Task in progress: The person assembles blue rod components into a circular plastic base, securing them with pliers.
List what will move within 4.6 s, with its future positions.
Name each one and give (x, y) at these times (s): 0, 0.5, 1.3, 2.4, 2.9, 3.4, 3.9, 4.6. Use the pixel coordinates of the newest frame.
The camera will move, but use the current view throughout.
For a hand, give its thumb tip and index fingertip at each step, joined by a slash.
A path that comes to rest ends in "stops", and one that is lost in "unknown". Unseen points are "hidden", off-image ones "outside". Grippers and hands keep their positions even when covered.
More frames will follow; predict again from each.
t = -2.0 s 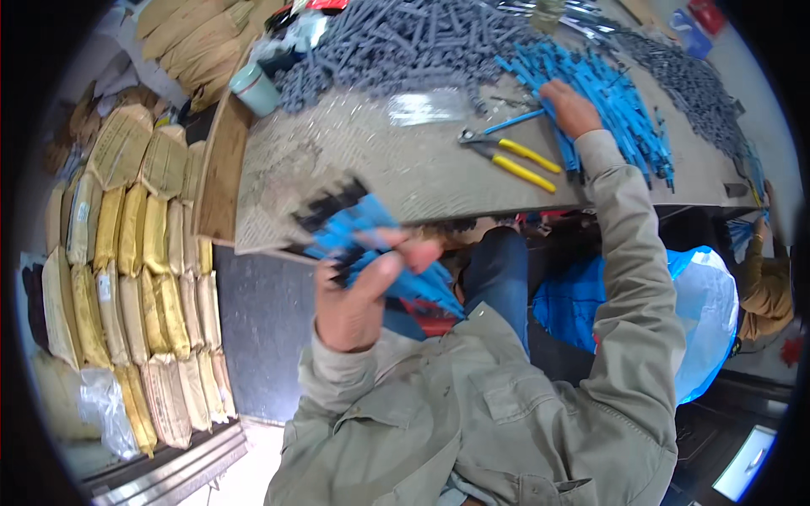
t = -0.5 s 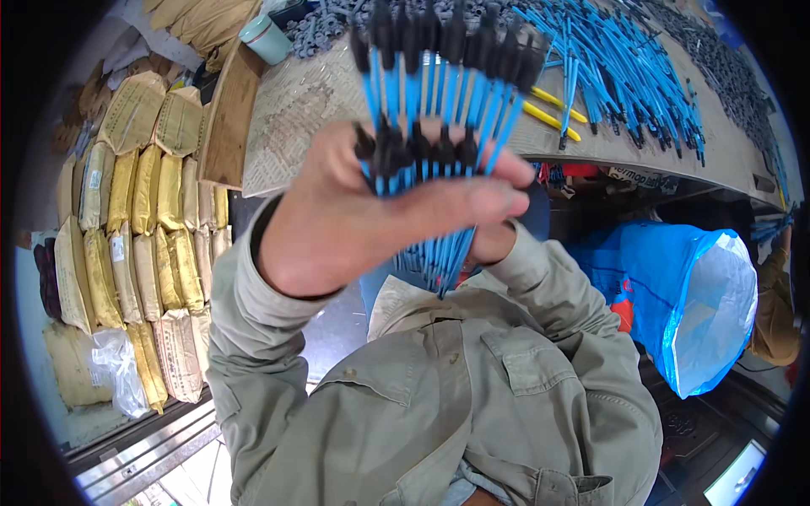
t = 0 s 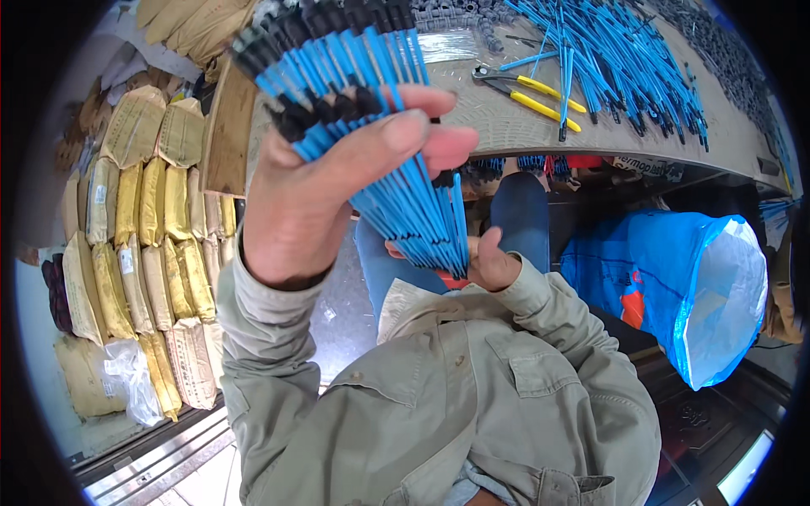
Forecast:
bundle of blue rods with black tips: (377, 158) (382, 317) (410, 145) stops
thin metal wire: hidden hidden hidden (431, 120) (432, 122) (425, 128) (421, 129) (416, 128)
left hand: (402, 105)/(423, 88) (401, 253)/(456, 252) (420, 163)/(435, 142) (421, 166)/(429, 139) (426, 161)/(430, 135) (429, 167)/(433, 138) (428, 171)/(428, 142) (430, 173)/(437, 155)
right hand: (489, 236)/(405, 244) (470, 188)/(383, 176) (438, 47)/(441, 43) (470, 130)/(450, 109) (468, 132)/(447, 110) (464, 136)/(444, 116) (454, 138)/(439, 118) (448, 137)/(438, 117)

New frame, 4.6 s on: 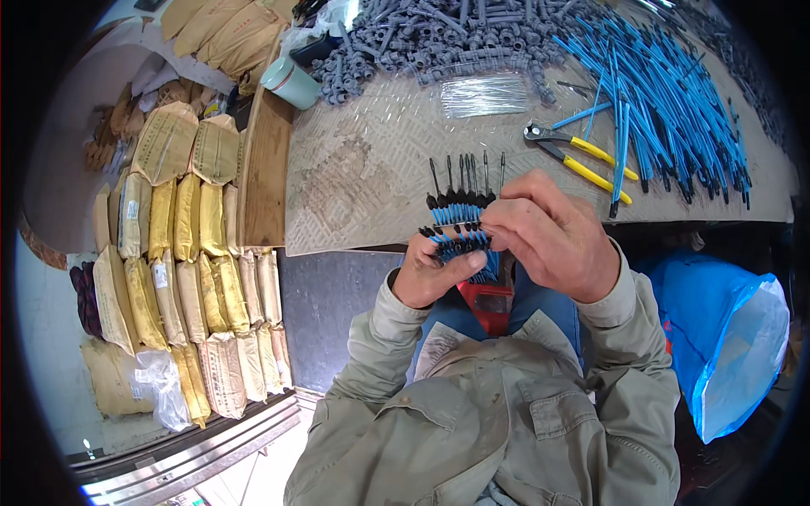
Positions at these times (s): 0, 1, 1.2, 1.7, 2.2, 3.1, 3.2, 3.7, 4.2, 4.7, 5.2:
thin metal wire: (471, 224) (465, 226) (475, 244) (472, 220) (460, 194) (439, 216) (439, 217) (441, 220) (445, 221) (452, 225) (445, 223)
thin metal wire: hidden hidden hidden hidden (479, 72) (513, 178) (511, 179) (499, 182) (494, 186) (490, 186) (484, 186)
left hand: (481, 260)/(488, 238) (490, 264)/(498, 244) (494, 267)/(501, 243) (480, 256)/(489, 220) (494, 240)/(502, 232) (487, 248)/(473, 247) (487, 249)/(474, 247) (489, 251)/(492, 232) (490, 251)/(494, 227) (494, 255)/(497, 221) (490, 256)/(497, 220)
right hand: (503, 232)/(495, 217) (482, 235)/(475, 219) (498, 135)/(495, 123) (489, 80)/(491, 83) (489, 70)/(489, 70) (535, 188)/(521, 173) (536, 187)/(522, 173) (521, 196)/(511, 180) (523, 188)/(518, 177) (492, 204)/(489, 180) (485, 194)/(487, 181)

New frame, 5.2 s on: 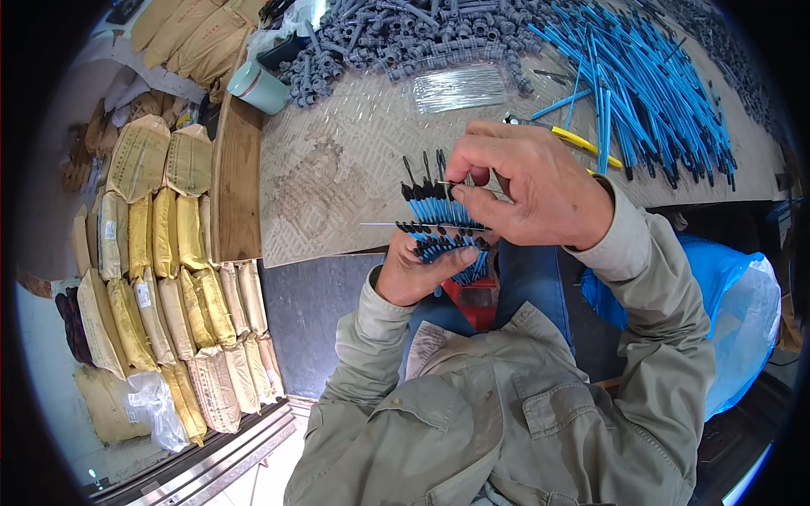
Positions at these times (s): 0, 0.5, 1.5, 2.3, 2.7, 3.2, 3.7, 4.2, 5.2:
bundle of blue rods with black tips: (443, 221) (441, 224) (435, 241) (437, 258) (435, 257) (437, 248) (452, 228) (454, 268) (460, 278)
thin metal wire: (424, 225) (424, 231) (422, 249) (399, 267) (415, 269) (438, 264) (438, 255) (465, 317) (446, 276)
thin metal wire: (463, 185) (459, 190) (438, 205) (430, 228) (430, 228) (439, 220) (445, 213) (460, 283) (441, 258)
left hand: (473, 256)/(478, 219) (473, 258)/(477, 224) (467, 274)/(478, 256) (468, 282)/(471, 264) (468, 280)/(470, 262) (476, 277)/(486, 259) (470, 276)/(488, 254) (472, 298)/(484, 256) (426, 358)/(423, 269)
right hand: (465, 193)/(465, 180) (458, 202)/(460, 185) (435, 215)/(437, 196) (434, 238)/(423, 217) (436, 233)/(427, 221) (423, 213)/(409, 201) (469, 228)/(437, 190) (465, 247)/(433, 199) (446, 195)/(435, 156)

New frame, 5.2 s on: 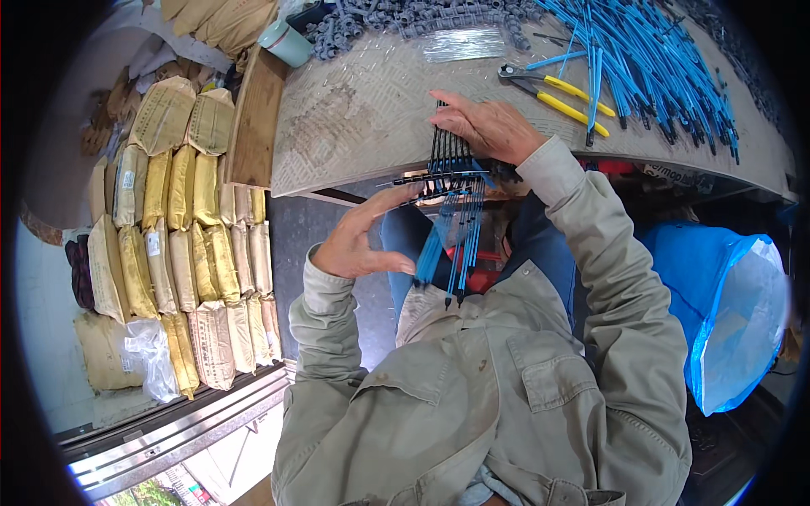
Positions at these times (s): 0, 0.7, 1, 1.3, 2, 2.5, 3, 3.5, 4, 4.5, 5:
bundle of blue rods with black tips: (452, 202) (459, 190) (462, 190) (461, 192) (455, 193) (455, 193) (457, 197) (459, 201) (470, 202) (471, 200) (468, 193)
thin metal wire: (437, 195) (452, 218) (461, 225) (457, 226) (445, 237) (435, 243) (443, 245) (452, 247) (475, 247) (471, 248) (462, 223)
thin metal wire: (433, 177) (472, 195) (477, 207) (478, 206) (464, 219) (461, 225) (464, 229) (467, 234) (492, 231) (494, 228) (487, 201)
thin metal wire: hidden hidden hidden hidden hidden (500, 99) (482, 100) (475, 97) (466, 97) (467, 98) (448, 94)
left hand: (411, 278)/(416, 189) (435, 185)/(475, 139) (442, 178)/(477, 139) stops
right hand: (444, 126)/(436, 96) (458, 53)/(450, 48) (477, 35)/(480, 35) (471, 30)/(468, 27) (474, 30)/(470, 30) (516, 106)/(500, 97) (506, 107)/(489, 100) (495, 100)/(480, 93) (481, 95)/(477, 92) (493, 96)/(490, 89) (469, 231)/(453, 196)

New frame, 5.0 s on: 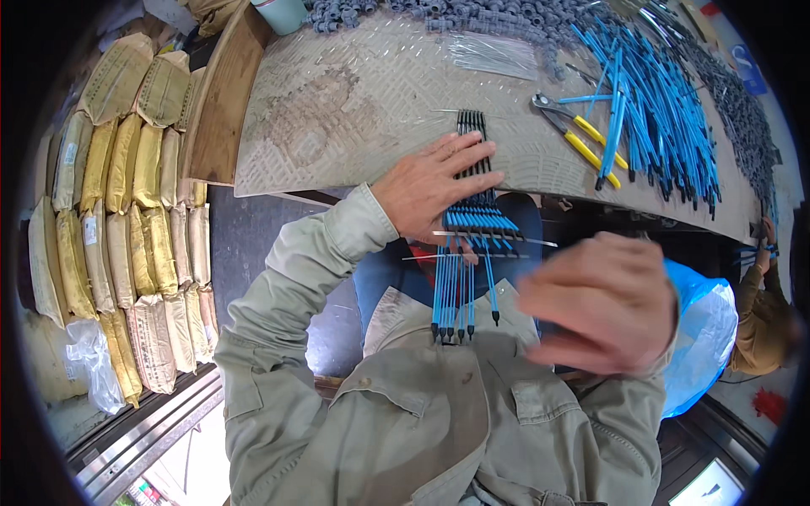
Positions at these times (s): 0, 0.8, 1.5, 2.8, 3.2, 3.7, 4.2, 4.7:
bundle of blue rods with black tips: (473, 225) (473, 231) (479, 217) (563, 271) (523, 265) (529, 271) (535, 277) (524, 298)
thin metal wire: (463, 257) (446, 241) (455, 240) hidden hidden hidden (555, 244) (543, 262)
thin metal wire: (494, 237) (489, 195) (492, 173) (615, 226) (598, 229) (579, 232) (562, 234) (549, 251)
gray circular plastic base: hidden hidden hidden hidden hidden (324, 36) (362, 22) (372, 25)
left hand: (449, 226)/(496, 175) (483, 222)/(491, 158) (479, 221)/(487, 162) (547, 292)/(555, 256) (489, 280)/(492, 260) (320, 42)/(318, 32) (366, 40)/(352, 29) (380, 26)/(365, 23)
right hand: (535, 310)/(531, 276) (509, 205)/(507, 188) (556, 198)/(551, 175) (564, 253)/(556, 217) (516, 240)/(502, 228) unknown

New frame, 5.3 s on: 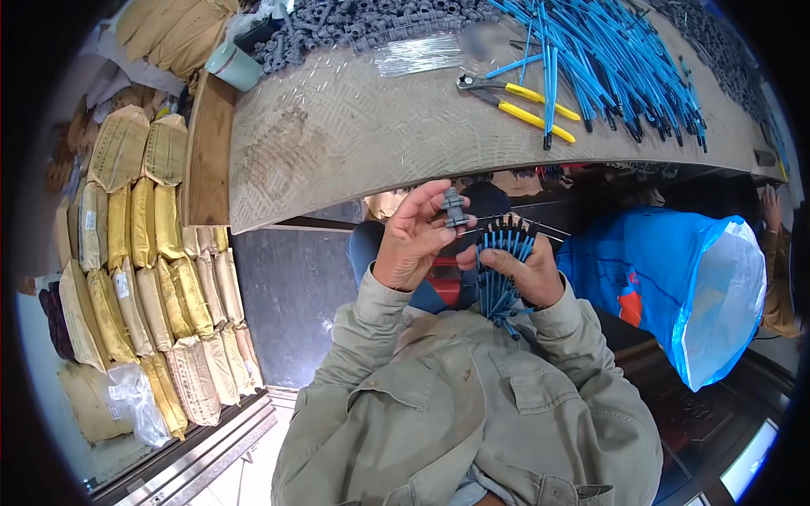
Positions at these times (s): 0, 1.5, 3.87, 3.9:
thin metal wire: (519, 229) (502, 224) stops
thin metal wire: (525, 220) (507, 215) (512, 219) (514, 219)
right hand: (484, 253)/(473, 237) (474, 251)/(474, 224) (482, 244)/(481, 227) (484, 241)/(483, 223)

